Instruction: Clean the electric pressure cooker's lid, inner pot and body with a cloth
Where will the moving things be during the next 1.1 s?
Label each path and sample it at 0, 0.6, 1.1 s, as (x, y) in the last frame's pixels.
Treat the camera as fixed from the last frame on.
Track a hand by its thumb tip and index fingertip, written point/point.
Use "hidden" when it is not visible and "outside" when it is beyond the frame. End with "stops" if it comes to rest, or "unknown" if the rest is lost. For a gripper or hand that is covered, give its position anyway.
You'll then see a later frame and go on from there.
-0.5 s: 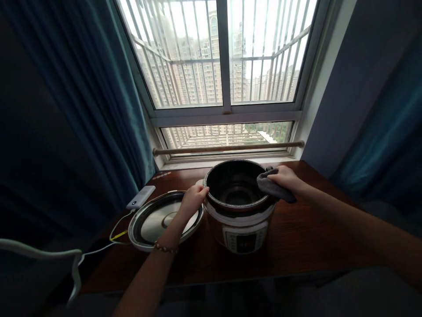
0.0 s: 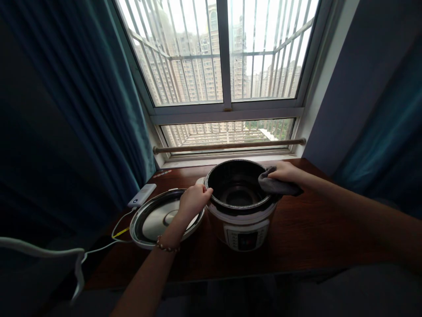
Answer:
gray and yellow cloth: (277, 185) (266, 179) (263, 182)
left hand: (210, 189)/(206, 199) (209, 182)/(210, 177) (208, 182)/(211, 177)

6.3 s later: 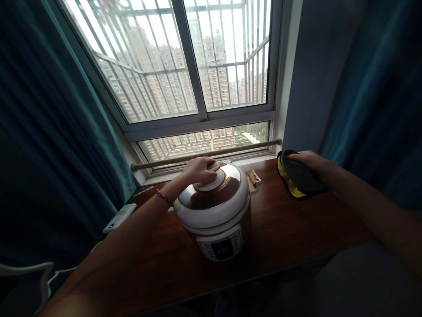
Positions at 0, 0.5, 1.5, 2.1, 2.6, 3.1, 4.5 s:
gray and yellow cloth: (293, 177) (288, 182) (281, 192) (265, 176) (227, 163) (235, 165) (265, 193)

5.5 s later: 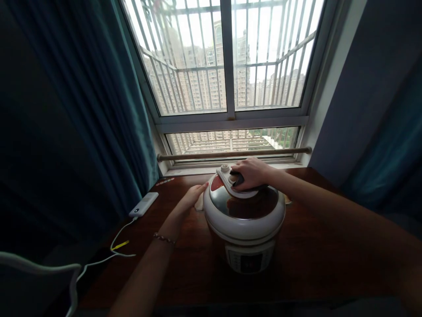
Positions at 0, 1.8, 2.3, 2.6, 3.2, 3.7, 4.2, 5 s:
gray and yellow cloth: (239, 180) (275, 194) (280, 177) (268, 174) (270, 176) (314, 184) (293, 203) (300, 208)
right hand: (234, 190)/(237, 176) (288, 151)/(291, 166) (272, 157)/(277, 166) (256, 165)/(261, 169) (257, 167)/(262, 171) (309, 166)/(305, 171) (280, 179)/(277, 184) (281, 186)/(280, 192)

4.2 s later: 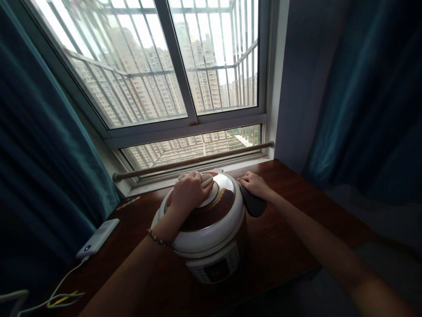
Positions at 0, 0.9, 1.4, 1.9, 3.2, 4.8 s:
white and brown pressure cooker lid: (201, 211) (201, 211) (201, 209) (203, 210) (199, 213) (197, 189)
gray and yellow cloth: (253, 200) (259, 203) (259, 213) (252, 228) (258, 215) (219, 165)
left hand: (213, 182)/(200, 181) (213, 182)/(200, 181) (214, 184)/(200, 182) (214, 181)/(200, 184) (212, 185)/(199, 185) (151, 224)/(163, 219)
right hand: (238, 180)/(239, 184) (242, 185)/(241, 192) (248, 186)/(246, 196) (244, 200)/(243, 202) (245, 199)/(246, 180) (196, 163)/(203, 159)

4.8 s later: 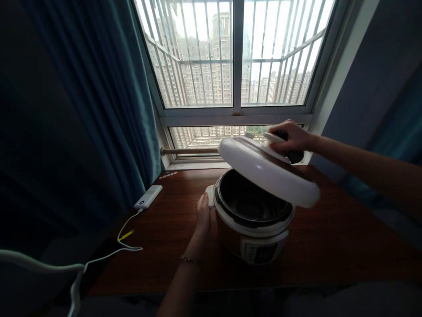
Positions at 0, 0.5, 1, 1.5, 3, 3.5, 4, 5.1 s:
white and brown pressure cooker lid: (268, 169) (266, 170) (264, 171) (261, 172) (255, 191) stops
gray and yellow cloth: (292, 151) (290, 152) (287, 153) (285, 154) (278, 179) (277, 181) (278, 184) (287, 172)
left hand: (209, 193)/(214, 192) (208, 193)/(214, 191) (208, 193)/(215, 192) (208, 194)/(215, 193) (208, 193)/(214, 193) (207, 194)/(213, 193) (207, 194)/(213, 193) (220, 183)/(214, 180)

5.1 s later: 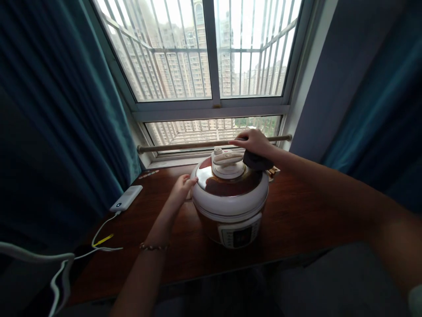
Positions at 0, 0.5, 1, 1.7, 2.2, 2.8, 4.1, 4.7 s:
gray and yellow cloth: (257, 160) (287, 197) (273, 226) (272, 224) (272, 224) (273, 228) (272, 229) (255, 171)
left hand: (195, 176)/(190, 174) (245, 158)/(228, 156) (242, 164)/(233, 158) (242, 161)/(231, 156) (235, 163)/(225, 155) (243, 162)/(230, 158) (243, 163)/(231, 155) (185, 179)/(195, 182)
right hand: (233, 144)/(238, 146) (289, 170)/(285, 175) (264, 203)/(261, 190) (264, 204)/(261, 190) (265, 204)/(262, 190) (264, 204)/(262, 191) (264, 205)/(261, 192) (218, 171)/(224, 159)

